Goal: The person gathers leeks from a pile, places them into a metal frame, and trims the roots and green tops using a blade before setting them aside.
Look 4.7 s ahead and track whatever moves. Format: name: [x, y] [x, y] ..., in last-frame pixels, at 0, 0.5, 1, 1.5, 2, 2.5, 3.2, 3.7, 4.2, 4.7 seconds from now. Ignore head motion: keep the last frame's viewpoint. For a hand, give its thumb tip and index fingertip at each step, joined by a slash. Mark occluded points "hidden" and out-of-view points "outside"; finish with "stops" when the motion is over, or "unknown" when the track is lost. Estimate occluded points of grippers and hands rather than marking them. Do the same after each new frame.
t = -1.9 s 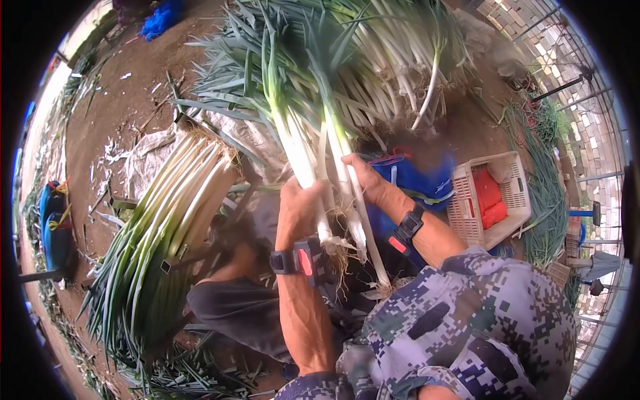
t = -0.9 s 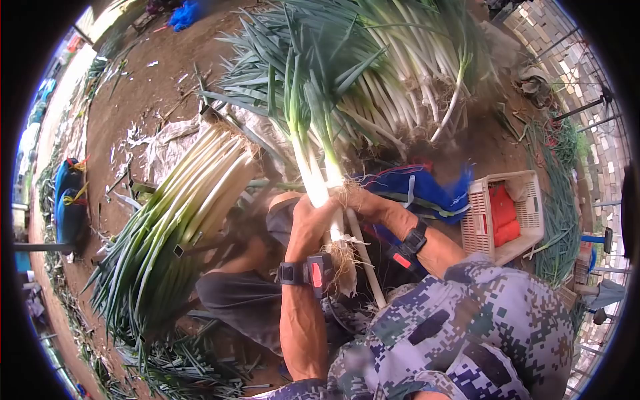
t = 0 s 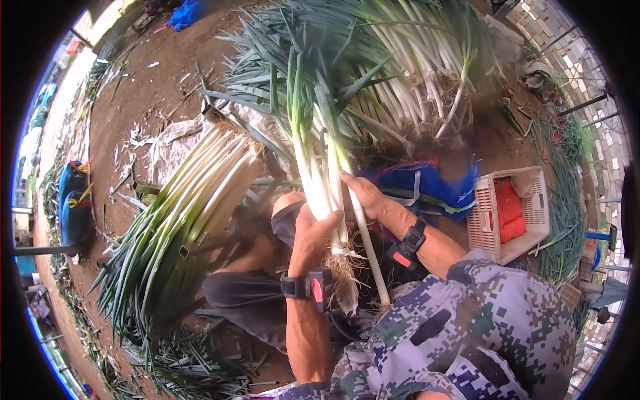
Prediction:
bunch of leeks: [315, 150] [315, 143] [149, 100] [166, 237] [174, 234] [187, 224] [157, 255] [171, 250] [167, 244] [156, 253]
left hand: [341, 210]/[337, 203] [350, 242]/[324, 221] [262, 227]/[209, 228] [182, 254]/[175, 248] [188, 274]/[168, 259] [207, 270]/[198, 259] [188, 275]/[173, 269] [188, 285]/[175, 278] [192, 278]/[179, 268] [160, 269]/[140, 254]
right hand: [342, 171]/[328, 184] [340, 139]/[308, 152] [144, 148]/[155, 130] [178, 207]/[185, 183] [214, 238]/[200, 225] [238, 228]/[239, 218] [204, 214]/[193, 204] [228, 219]/[219, 210] [208, 217]/[199, 203] [198, 226]/[183, 215]

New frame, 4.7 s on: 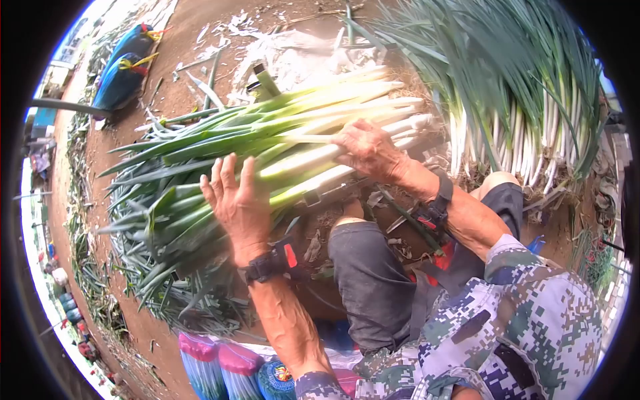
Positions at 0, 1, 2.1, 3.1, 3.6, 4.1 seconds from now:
bunch of leeks: [270, 165] [294, 150] [291, 170] [268, 144] [265, 131] [273, 102]
left hand: [261, 184]/[247, 158] [254, 195]/[245, 178] [265, 216]/[256, 198] [268, 155]/[261, 121] [269, 189]/[254, 179] [239, 113]/[229, 102]
right hand: [338, 160]/[331, 141] [354, 145]/[354, 137] [380, 158]/[381, 139] [333, 148]/[334, 116] [320, 108]/[321, 93] [303, 87]/[304, 75]

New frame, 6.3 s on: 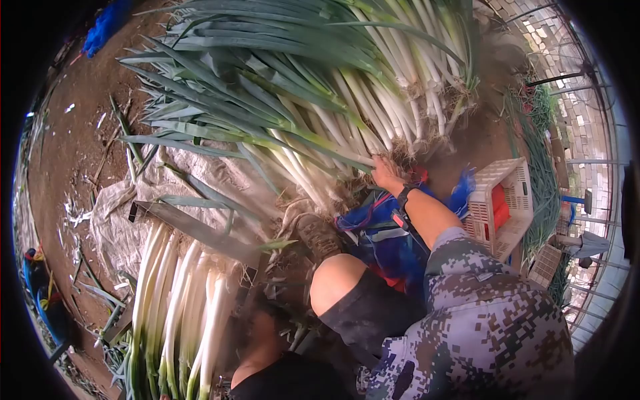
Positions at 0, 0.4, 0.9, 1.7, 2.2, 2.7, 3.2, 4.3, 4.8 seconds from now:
single large leek: [305, 142] [299, 121] [275, 182] outside hidden [163, 332] [156, 348] stops
left hand: [173, 396]/[172, 395] [203, 361]/[192, 359] [226, 354]/[222, 355] outside outside outside outside outside outside
right hand: [372, 169]/[375, 162] [362, 139]/[365, 122] [356, 195]/[353, 189] [253, 318]/[221, 307] outside [179, 288]/[157, 290] [261, 341]/[240, 332] [341, 394]/[318, 373] [190, 374]/[179, 358]

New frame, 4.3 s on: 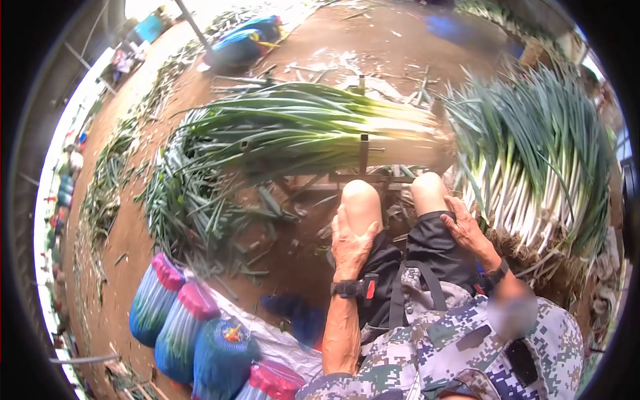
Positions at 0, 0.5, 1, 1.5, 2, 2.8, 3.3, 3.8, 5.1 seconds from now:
left hand: [377, 224]/[343, 204] [386, 201]/[366, 189] [350, 132]/[347, 122] [345, 114]/[347, 106] [358, 133]/[358, 121] [351, 138]/[354, 127] [356, 118]/[357, 109] [361, 101]/[364, 88] [355, 97]/[341, 92]
right hand: [443, 215]/[449, 197] [422, 126]/[421, 124] [400, 125]/[399, 119] [423, 129]/[424, 122] [424, 139]/[423, 127] [422, 149]/[423, 135] [408, 132]/[407, 128] [415, 130]/[418, 114] [410, 106]/[419, 111]

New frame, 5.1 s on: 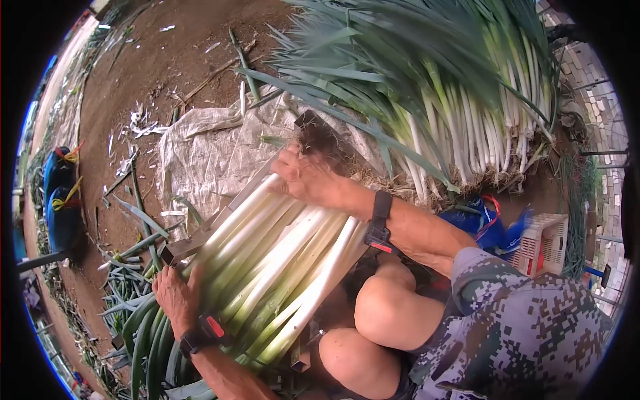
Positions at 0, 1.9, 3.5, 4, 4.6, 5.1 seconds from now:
thin curved leek: hidden hidden hidden hidden [531, 151] [493, 126]
left hand: [197, 265]/[177, 266] [350, 371]/[302, 388] [408, 272]/[393, 255] unknown
right hand: [267, 195]/[282, 174] [431, 182]/[431, 177] [502, 136]/[502, 128] unknown

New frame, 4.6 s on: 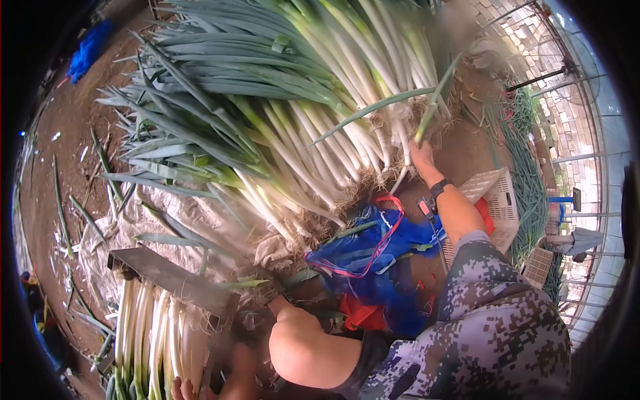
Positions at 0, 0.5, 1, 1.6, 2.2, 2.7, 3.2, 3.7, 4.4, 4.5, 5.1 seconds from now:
thin curved leek: [422, 130] [307, 152] hidden hidden hidden hidden hidden hidden hidden hidden hidden
pair of leeks: hidden [276, 147] [252, 166] [134, 305] hidden [140, 376] [120, 364] [122, 366] [119, 360] stops
left hand: [201, 390]/[187, 380] [220, 390]/[195, 373] [232, 397]/[213, 384] outside outside outside [139, 392]/[122, 387] [147, 393]/[128, 385] [139, 392]/[122, 381] stops
right hand: [410, 141]/[418, 141] [312, 174]/[316, 164] [294, 210]/[299, 194] [166, 320]/[156, 292] unknown

